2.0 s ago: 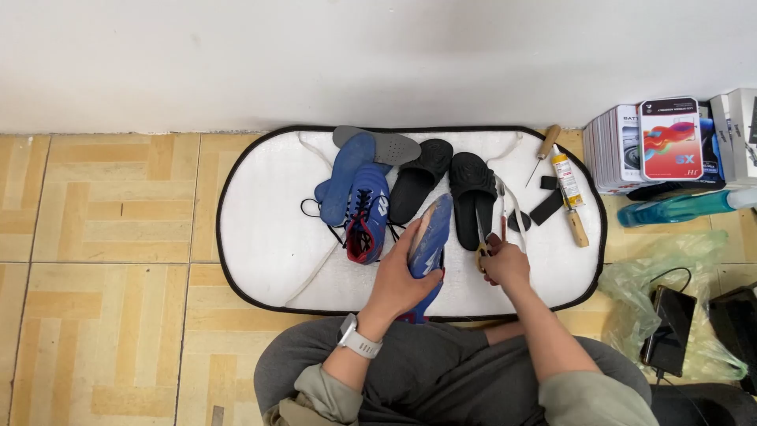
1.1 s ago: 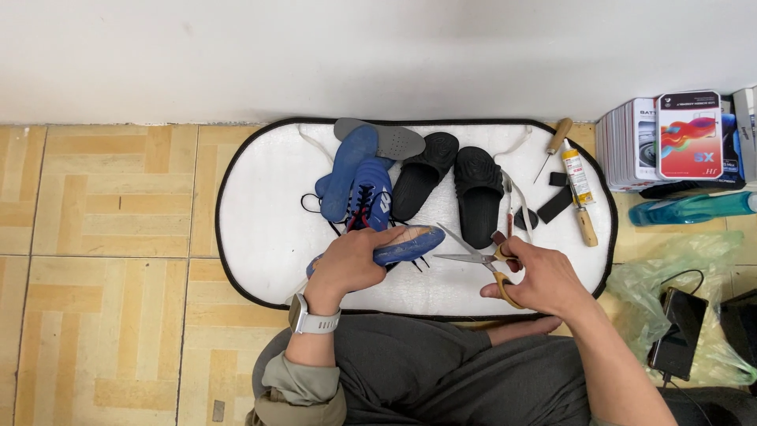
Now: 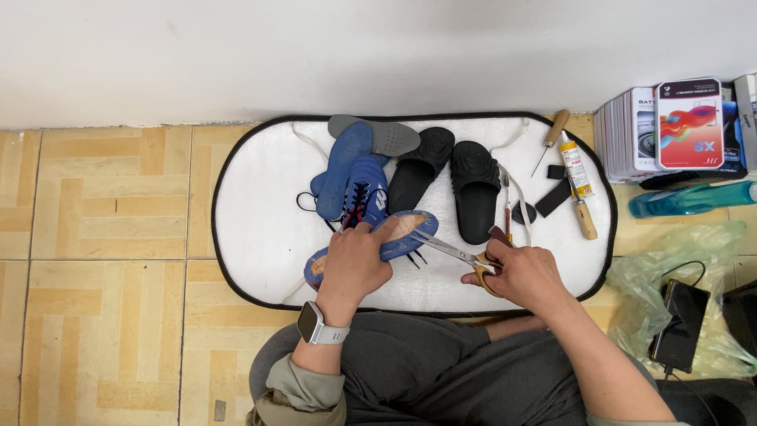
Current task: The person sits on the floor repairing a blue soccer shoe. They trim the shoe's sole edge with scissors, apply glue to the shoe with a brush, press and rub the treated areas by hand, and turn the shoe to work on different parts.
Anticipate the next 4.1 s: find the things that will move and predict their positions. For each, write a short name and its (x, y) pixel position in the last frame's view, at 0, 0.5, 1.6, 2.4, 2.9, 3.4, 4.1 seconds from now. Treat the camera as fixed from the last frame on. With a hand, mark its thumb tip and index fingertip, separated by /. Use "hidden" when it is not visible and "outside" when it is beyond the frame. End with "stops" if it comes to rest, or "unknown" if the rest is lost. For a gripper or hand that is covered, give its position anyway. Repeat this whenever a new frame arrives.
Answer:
blue soccer shoe without laces: (381, 241) (379, 238) (389, 234) (390, 234) (390, 235) (391, 236) (433, 273)
gold-handled scissors: (467, 258) (468, 254) (465, 249) (461, 250) (461, 250) (485, 239) (490, 236)
left hand: (376, 263)/(392, 225) (375, 262)/(390, 222) (381, 256)/(395, 208) (384, 257)/(396, 208) (383, 257)/(395, 208) (386, 258)/(395, 209) (422, 248)/(427, 245)
right hand: (467, 279)/(497, 268) (470, 273)/(501, 266) (459, 268)/(497, 265) (465, 266)/(494, 265) (466, 264)/(494, 266) (467, 256)/(502, 259) (468, 258)/(489, 248)

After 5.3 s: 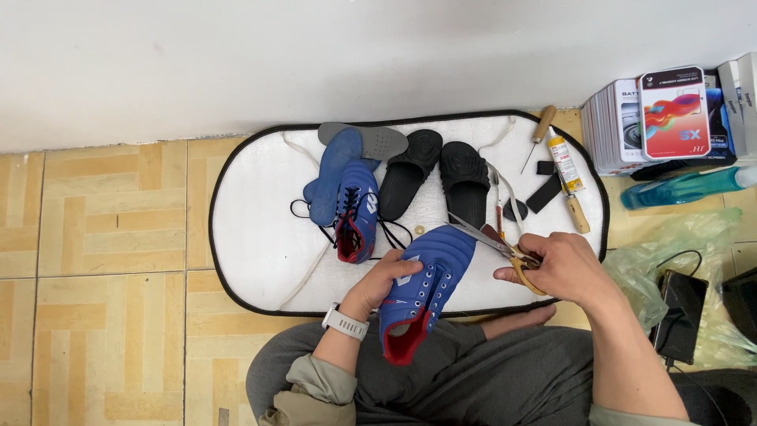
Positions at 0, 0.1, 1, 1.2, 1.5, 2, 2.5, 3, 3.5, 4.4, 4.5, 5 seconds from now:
gold-handled scissors: (504, 248) (504, 248) (502, 254) (501, 255) (509, 243) (500, 253) (512, 235) (470, 255) (471, 253) (487, 244) (486, 243) (498, 241)
left hand: (422, 267)/(414, 264) (422, 267)/(415, 264) (429, 275)/(423, 270) (426, 276)/(424, 274) (428, 277)/(426, 275) (428, 274)/(423, 268) (421, 271)/(419, 267) (409, 258)/(421, 253) (413, 257)/(416, 252) (411, 256)/(405, 259) (413, 256)/(406, 259) (416, 261)/(408, 261)
right hand: (496, 277)/(536, 269) (496, 277)/(536, 270) (495, 288)/(528, 271) (495, 286)/(532, 274) (497, 275)/(527, 266) (495, 289)/(525, 270) (494, 263)/(515, 256) (452, 278)/(471, 263) (456, 276)/(482, 277) (469, 272)/(495, 272) (471, 269)/(489, 268) (483, 272)/(508, 268)

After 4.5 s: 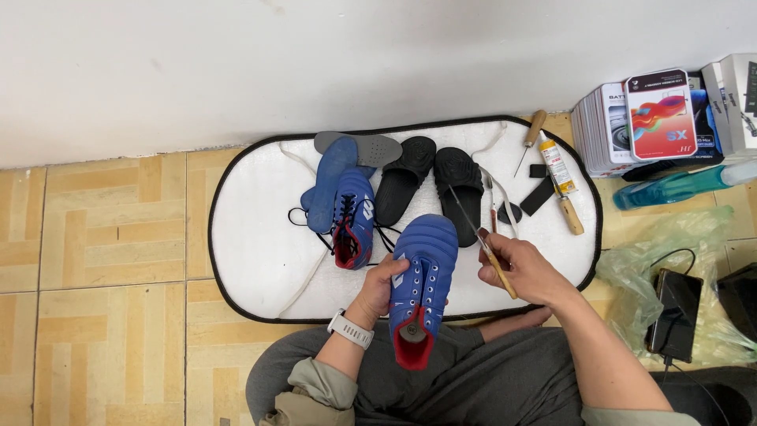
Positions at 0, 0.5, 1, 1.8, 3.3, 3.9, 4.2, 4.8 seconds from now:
gold-handled scissors: (484, 245) (496, 243) (500, 254) (497, 250) (500, 256) (505, 254) (497, 263) (499, 252)
left hand: (412, 259)/(405, 262) (415, 264)/(407, 264) (421, 277)/(413, 273) (424, 276)/(417, 273) (427, 277)/(421, 271) (426, 281)/(425, 276) (423, 284)/(423, 276) (422, 280)/(418, 271)
right hand: (470, 271)/(487, 270) (481, 273)/(506, 269) (490, 286)/(523, 270) (490, 288)/(517, 263) (490, 290)/(525, 276) (496, 285)/(524, 267) (492, 292)/(523, 277) (489, 289)/(516, 266)

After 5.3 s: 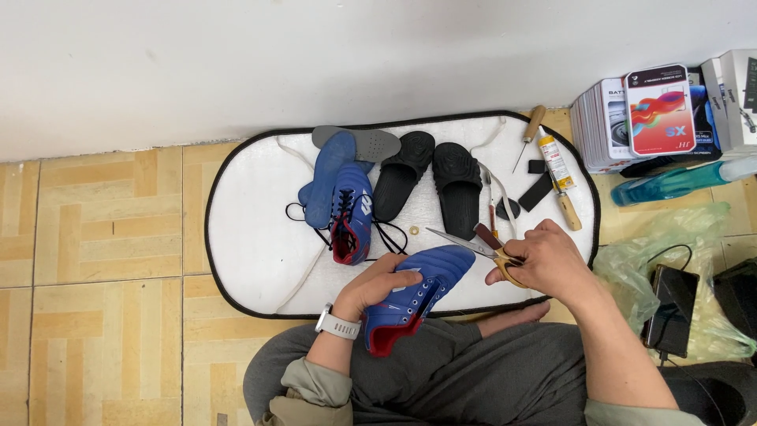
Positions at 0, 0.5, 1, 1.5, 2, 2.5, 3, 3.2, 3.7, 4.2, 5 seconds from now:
gold-handled scissors: (491, 254) (489, 247) (492, 249) (499, 239) (492, 255) (501, 242) (495, 255) (495, 249) (493, 254) (506, 238) (514, 220)
right hand: (486, 280)/(520, 267) (484, 282)/(515, 248) (483, 279)/(519, 264) (486, 275)/(518, 250) (482, 284)/(516, 270) (488, 278)/(516, 251) (486, 285)/(520, 270) (486, 275)/(523, 266) (485, 286)/(512, 268) (478, 265)/(500, 253) (483, 231)/(487, 233)

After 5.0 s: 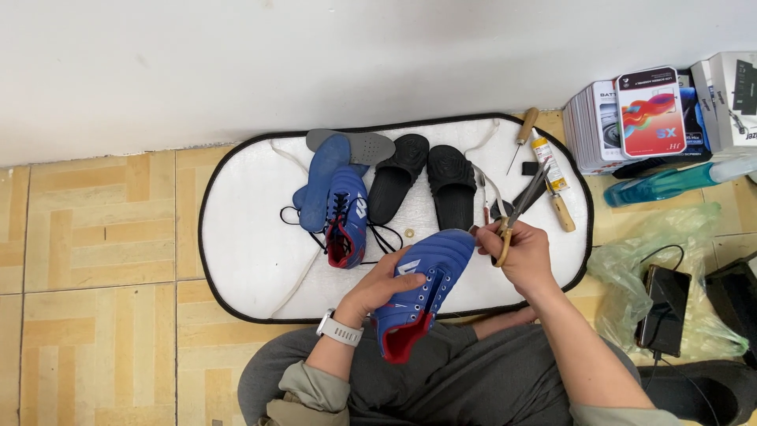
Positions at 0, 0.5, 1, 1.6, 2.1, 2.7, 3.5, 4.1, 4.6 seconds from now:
blue soccer shoe without laces: (423, 291) (425, 293) (421, 217) (346, 232) (345, 235) (346, 237) (351, 239) (361, 240) (361, 241)
gold-handled scissors: (511, 220) (486, 231) (526, 236) (438, 260) (443, 280) (447, 278) (446, 280) (446, 280) (448, 272)
left hand: (422, 283)/(425, 258) (421, 264)/(432, 256) (447, 280)/(433, 242) (359, 240)/(351, 218) (367, 251)/(359, 221) (370, 250)/(359, 221) (377, 256)/(366, 224) (388, 262)/(382, 231) (388, 262)/(385, 233)
right hand: (481, 231)/(484, 233) (461, 255)/(466, 230) (476, 236)/(489, 230) (430, 292)/(457, 275) (434, 314)/(466, 300) (439, 307)/(460, 299) (440, 310)/(468, 301) (437, 316)/(465, 299) (438, 308)/(458, 290)

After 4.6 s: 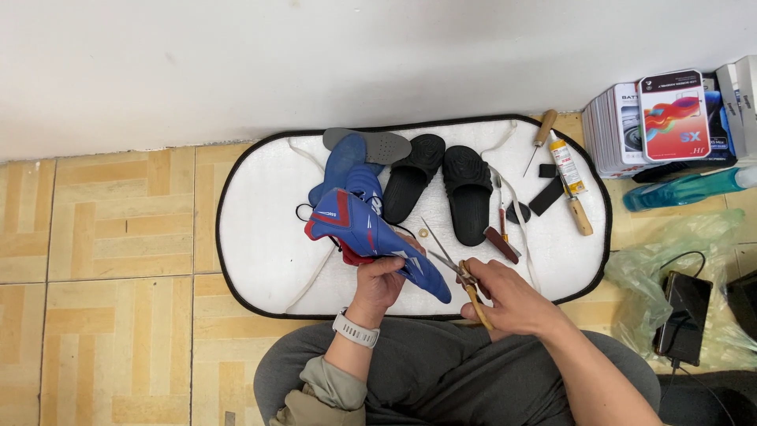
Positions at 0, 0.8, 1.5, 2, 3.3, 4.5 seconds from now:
blue soccer shoe without laces: (375, 240) (384, 240) (398, 255) (398, 257) (452, 285) (432, 273)
gold-handled scissors: (461, 273) (466, 259) (478, 249) (481, 244) (499, 233) (464, 263)
left hand: (402, 261)/(399, 232) (401, 275)/(409, 235) (379, 265)/(423, 237) (373, 250)/(427, 235) (458, 291)/(443, 249) (435, 293)/(431, 257)
right hand: (452, 309)/(471, 291) (450, 293)/(469, 282) (460, 275)/(481, 263) (464, 268)/(484, 258) (466, 257)/(471, 246) (474, 285)/(487, 273)

